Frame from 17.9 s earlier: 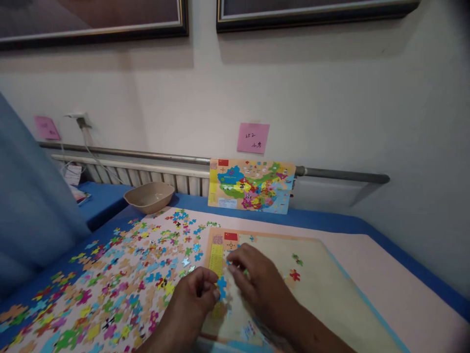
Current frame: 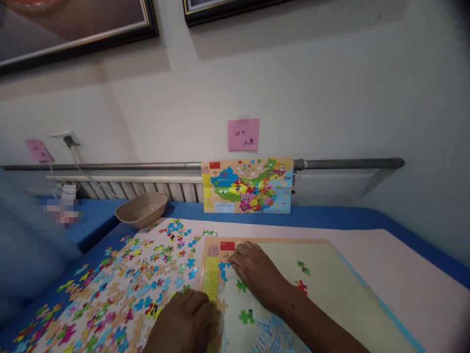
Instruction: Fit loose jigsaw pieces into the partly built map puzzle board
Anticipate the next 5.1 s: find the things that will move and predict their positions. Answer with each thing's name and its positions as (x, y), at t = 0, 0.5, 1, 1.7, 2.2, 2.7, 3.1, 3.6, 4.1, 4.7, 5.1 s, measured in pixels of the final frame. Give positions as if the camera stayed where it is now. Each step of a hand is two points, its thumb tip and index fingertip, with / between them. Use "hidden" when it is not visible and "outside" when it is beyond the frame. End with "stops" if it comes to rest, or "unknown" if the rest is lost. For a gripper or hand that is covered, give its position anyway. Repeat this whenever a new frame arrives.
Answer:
left hand: (204, 316)/(211, 321) (216, 296)/(226, 293) (217, 288)/(220, 296) (216, 288)/(218, 297) (217, 289)/(216, 298) (217, 291)/(217, 301) (222, 294)/(219, 302) (220, 295)/(219, 303) (219, 293)/(217, 300) (215, 288)/(218, 292) (219, 292)/(219, 297)
right hand: (232, 262)/(233, 269) (233, 266)/(234, 274) (228, 269)/(229, 270) (226, 270)/(229, 269) (223, 272)/(227, 270) (224, 272)/(227, 270) (224, 272)/(227, 270) (223, 272)/(227, 271) (229, 274)/(232, 278) (230, 280)/(230, 288) (226, 280)/(223, 283)

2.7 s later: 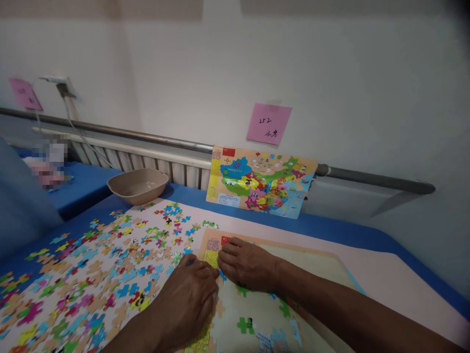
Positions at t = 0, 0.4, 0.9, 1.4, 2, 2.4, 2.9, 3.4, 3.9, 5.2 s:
left hand: (216, 291)/(214, 302) (221, 294)/(216, 303) (218, 295)/(216, 303) (217, 293)/(215, 301) (214, 287)/(217, 292) (217, 291)/(216, 296) (217, 294)/(215, 298) (219, 296)/(215, 298) (218, 295)/(213, 302) unknown
right hand: (223, 269)/(226, 267) (223, 269)/(226, 267) (223, 269)/(226, 268) (229, 272)/(232, 277) (230, 279)/(230, 289) (228, 280)/(222, 281) (230, 281)/(221, 273) (230, 268)/(223, 274) (230, 267)/(225, 277) (230, 265)/(227, 282)

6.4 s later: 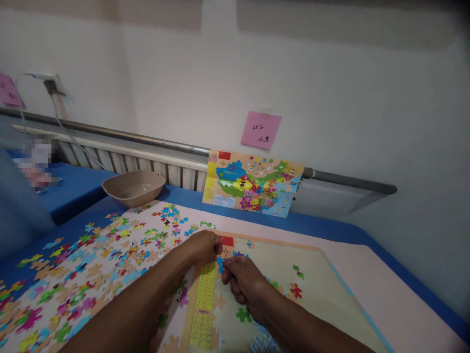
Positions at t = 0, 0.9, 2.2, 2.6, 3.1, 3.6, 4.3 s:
left hand: (211, 256)/(218, 255) (212, 255)/(218, 255) (209, 267)/(216, 260) stops

